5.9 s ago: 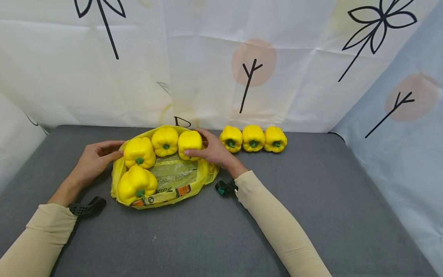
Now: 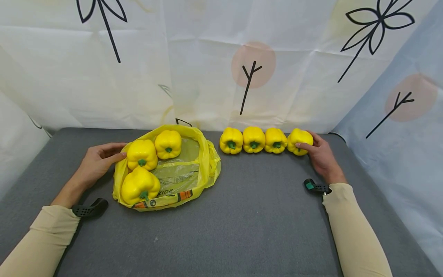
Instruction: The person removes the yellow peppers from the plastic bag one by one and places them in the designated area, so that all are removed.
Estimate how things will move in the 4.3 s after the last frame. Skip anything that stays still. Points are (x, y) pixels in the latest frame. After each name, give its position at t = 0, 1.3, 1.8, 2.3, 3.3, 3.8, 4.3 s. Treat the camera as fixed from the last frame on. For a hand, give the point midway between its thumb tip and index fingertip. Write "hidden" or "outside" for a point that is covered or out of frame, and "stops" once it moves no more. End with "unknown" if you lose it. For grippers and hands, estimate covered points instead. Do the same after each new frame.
right hand: (300, 136) (296, 138) (296, 137) (295, 138) (299, 136) (306, 130) (307, 124)

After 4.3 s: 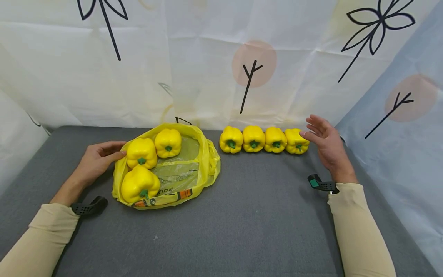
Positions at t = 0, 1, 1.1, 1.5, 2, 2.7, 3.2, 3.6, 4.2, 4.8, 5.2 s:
right hand: (307, 123) (277, 122) (273, 123) (249, 126) (216, 129) (183, 136) (166, 146) (157, 158) (149, 168) (146, 176) (144, 179)

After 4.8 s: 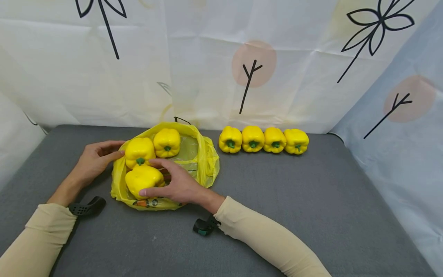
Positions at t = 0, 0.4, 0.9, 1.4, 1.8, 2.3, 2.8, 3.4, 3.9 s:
yellow bell pepper: (144, 182) (146, 183) (147, 183) (148, 181) (150, 177) (153, 170) (161, 164) (187, 159) (212, 157)
right hand: (144, 176) (143, 179) (143, 181) (144, 179) (146, 174) (149, 165) (158, 159) (183, 155) (209, 152)

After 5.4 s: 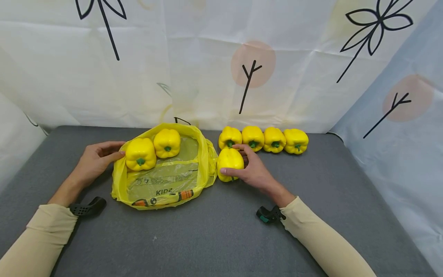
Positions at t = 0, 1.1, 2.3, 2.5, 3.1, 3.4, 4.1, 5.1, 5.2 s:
right hand: (227, 158) (228, 159) (229, 158) (229, 158) (236, 151) (234, 143) (205, 122) (165, 122) (164, 124)

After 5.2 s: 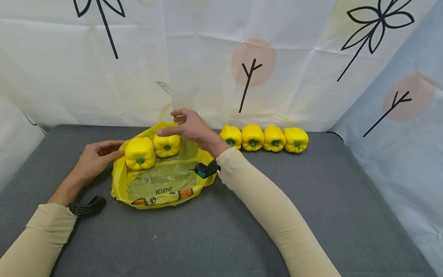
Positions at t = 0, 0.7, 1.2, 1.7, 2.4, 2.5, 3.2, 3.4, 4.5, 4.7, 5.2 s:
yellow bell pepper: (167, 142) (167, 142) (167, 142) (166, 142) (168, 141) (168, 140) (169, 139) (172, 140) (202, 152) (211, 152) (232, 149)
right hand: (164, 123) (164, 131) (164, 132) (163, 135) (164, 134) (163, 133) (165, 133) (167, 134) (199, 147) (207, 147) (228, 145)

